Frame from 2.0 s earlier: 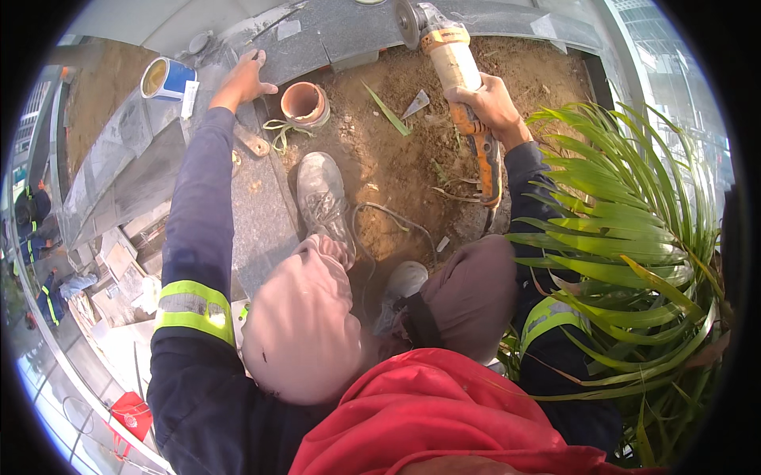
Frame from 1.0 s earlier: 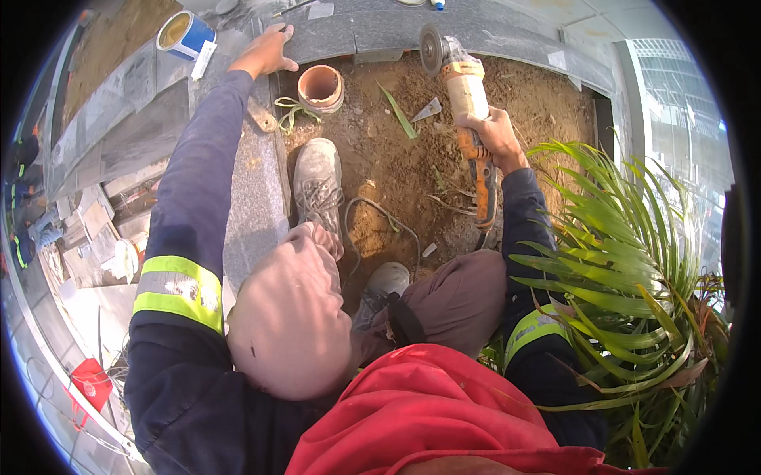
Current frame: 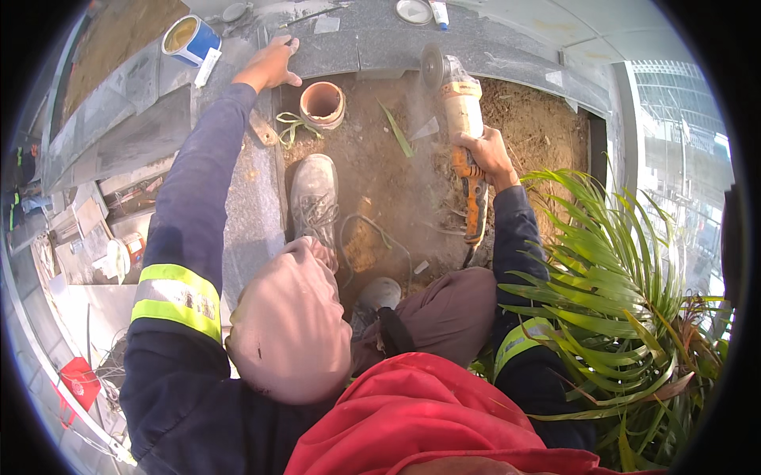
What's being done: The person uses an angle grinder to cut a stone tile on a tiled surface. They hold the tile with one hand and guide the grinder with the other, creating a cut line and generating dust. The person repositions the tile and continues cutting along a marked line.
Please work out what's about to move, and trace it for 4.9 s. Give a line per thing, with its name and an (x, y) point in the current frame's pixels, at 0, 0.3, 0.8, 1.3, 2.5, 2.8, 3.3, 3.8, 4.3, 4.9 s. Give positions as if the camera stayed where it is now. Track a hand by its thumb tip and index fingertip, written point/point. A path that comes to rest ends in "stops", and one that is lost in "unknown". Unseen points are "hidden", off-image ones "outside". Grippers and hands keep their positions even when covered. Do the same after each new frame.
right hand: (455, 137)/(460, 135) (453, 133)/(457, 132) (452, 133)/(453, 133) (450, 133)/(453, 133) (448, 129)/(451, 128) (447, 126)/(450, 125) (445, 127)/(447, 127) (445, 130)/(448, 130) (446, 127)/(450, 126) (445, 124)/(449, 122)

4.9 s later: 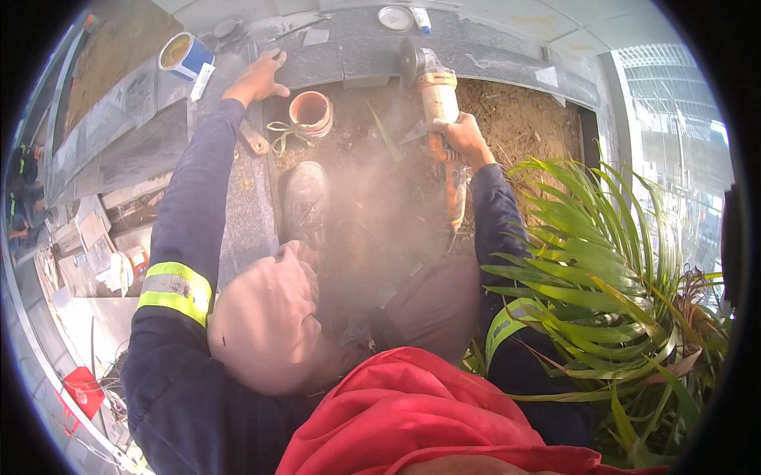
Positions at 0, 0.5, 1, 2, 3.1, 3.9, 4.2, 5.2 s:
orange angle grinder: (442, 122) (443, 122) (443, 129) (442, 125) (441, 124) (443, 126) (445, 127) (489, 118)
right hand: (429, 125)/(434, 124) (430, 124)/(434, 122) (430, 129)/(433, 129) (427, 127)/(434, 128) (427, 127)/(435, 129) (428, 127)/(433, 130) (431, 131)/(436, 131) (479, 120)/(478, 121)

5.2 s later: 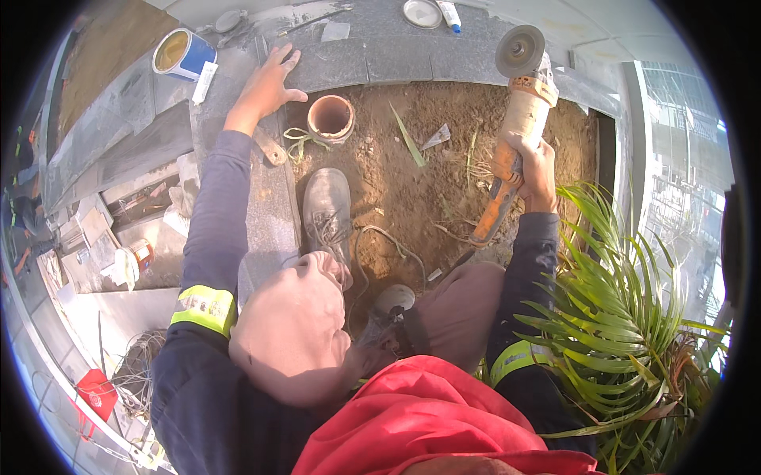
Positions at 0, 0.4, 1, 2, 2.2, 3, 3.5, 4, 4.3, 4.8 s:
orange angle grinder: (520, 134) (507, 154) (482, 140) (476, 132) (477, 132) (472, 134) (471, 132) (473, 131) (474, 130) (501, 132)
right hand: (510, 136)/(507, 134) (501, 157)/(492, 154) (472, 149)/(470, 147) (466, 137)/(468, 133) (466, 138)/(468, 134) (462, 137)/(465, 135) (461, 134)/(463, 134) (462, 135)/(464, 135) (463, 135)/(465, 135) (491, 136)/(489, 133)

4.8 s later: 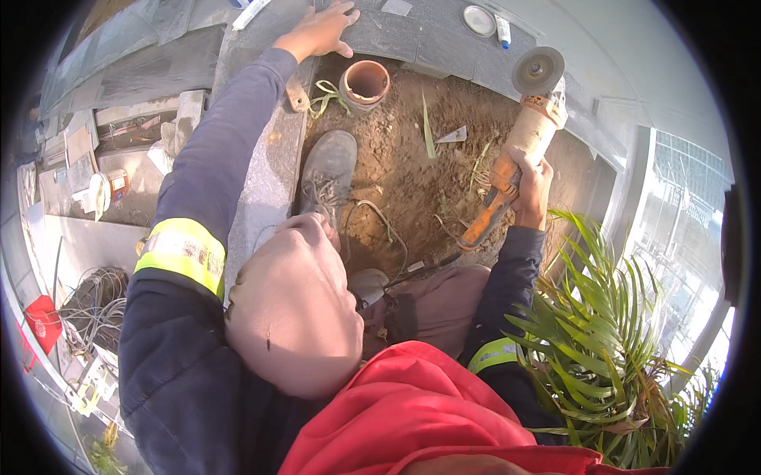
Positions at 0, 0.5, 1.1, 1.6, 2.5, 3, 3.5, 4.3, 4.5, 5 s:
orange angle grinder: (523, 148) (494, 147) (398, 127) (263, 107) (34, 358) hidden (713, 251) (661, 162) (600, 123) (503, 91)
left hand: (344, 54)/(352, 12) (460, 117)/(476, 141) (391, 108)/(414, 97) (216, 95)/(280, 84) unknown
right hand: (514, 149)/(511, 146) (507, 151)/(477, 133) (408, 134)/(378, 119) (270, 98)/(242, 148) unknown

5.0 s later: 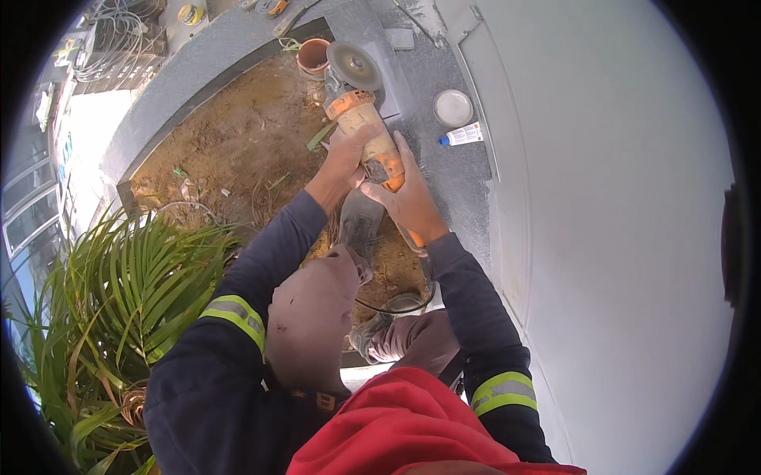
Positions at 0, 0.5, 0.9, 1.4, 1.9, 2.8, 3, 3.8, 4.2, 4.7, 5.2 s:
orange angle grinder: (373, 142) (373, 150) (376, 144) (376, 142) (377, 141) (377, 140) (378, 144) (383, 142) (386, 143) (389, 150) (388, 144)
left hand: (377, 124)/(374, 118) (321, 105)/(362, 98) (341, 89)/(369, 90) (344, 86)/(372, 91) (348, 87)/(375, 92) (349, 85)/(374, 90) (351, 89)/(374, 93) (359, 87)/(376, 90) (361, 88)/(379, 90) (367, 98)/(382, 100) (364, 91)/(379, 95)
right hand: (366, 188)/(398, 134) (371, 180)/(389, 130) (369, 169)/(390, 126) (370, 166)/(393, 127) (370, 164)/(389, 127) (373, 159)/(391, 125) (374, 164)/(390, 130) (377, 159)/(391, 127) (378, 158)/(388, 128) (383, 166)/(391, 135) (383, 158)/(390, 130)

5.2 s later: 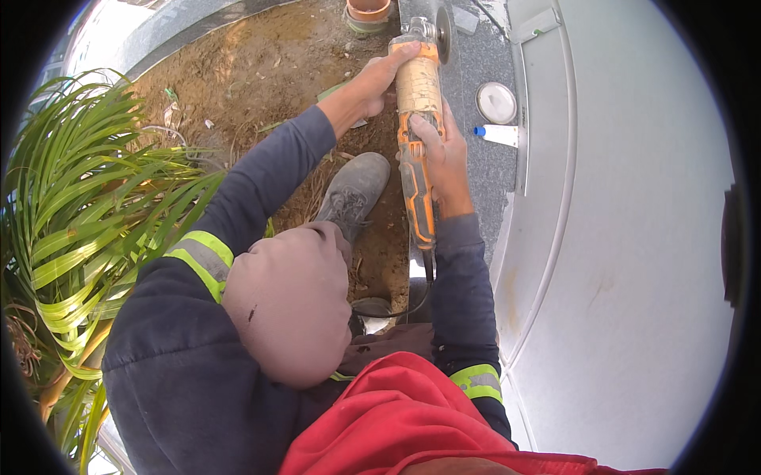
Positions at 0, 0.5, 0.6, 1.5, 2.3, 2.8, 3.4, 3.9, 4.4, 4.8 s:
orange angle grinder: (420, 112) (419, 108) (420, 108) (421, 118) (423, 130) (423, 135) (424, 139) (423, 119) (421, 107) (421, 105)
left hand: (415, 46)/(424, 63) (415, 40)/(425, 58) (416, 40)/(425, 58) (417, 53)/(425, 73) (419, 65)/(425, 88) (418, 70)/(425, 93) (421, 71)/(427, 95) (420, 55)/(427, 75) (418, 43)/(425, 60) (418, 40)/(425, 57)
right hand: (416, 118)/(427, 99) (415, 113)/(427, 94) (415, 113)/(428, 94) (416, 124)/(429, 107) (418, 137)/(432, 119) (420, 144)/(430, 123) (421, 148)/(435, 123) (419, 126)/(428, 107) (418, 113)/(426, 92) (417, 111)/(428, 91)

